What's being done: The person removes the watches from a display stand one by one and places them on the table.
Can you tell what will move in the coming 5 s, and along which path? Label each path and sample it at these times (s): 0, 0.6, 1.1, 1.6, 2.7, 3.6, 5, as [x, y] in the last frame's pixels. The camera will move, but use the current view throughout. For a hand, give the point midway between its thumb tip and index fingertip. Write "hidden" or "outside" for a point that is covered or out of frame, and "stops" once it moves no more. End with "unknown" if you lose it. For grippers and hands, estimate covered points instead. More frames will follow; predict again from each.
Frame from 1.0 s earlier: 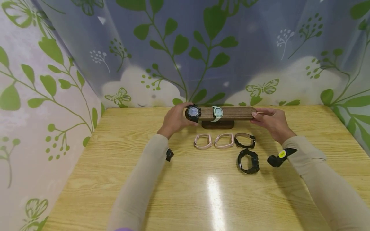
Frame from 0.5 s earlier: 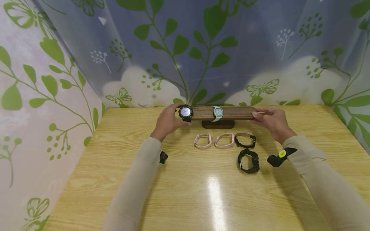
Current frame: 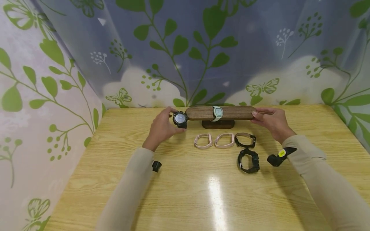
black round-faced watch: [180, 119] [190, 134] [208, 147] [222, 155] [229, 157] [225, 157] [225, 157]
left hand: [182, 121] [191, 136] [208, 147] [219, 153] [226, 156] [210, 124] [210, 112]

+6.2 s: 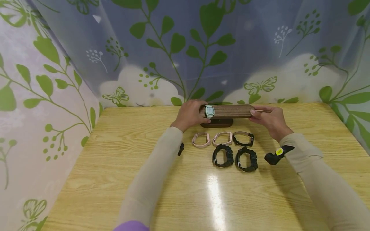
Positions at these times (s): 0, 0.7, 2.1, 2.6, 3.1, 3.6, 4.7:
mint green watch: [209, 112] [196, 112] [180, 122] [190, 142] [199, 153] [201, 155] [204, 155]
left hand: [208, 113] [196, 114] [181, 125] [189, 145] [197, 155] [200, 157] [202, 157]

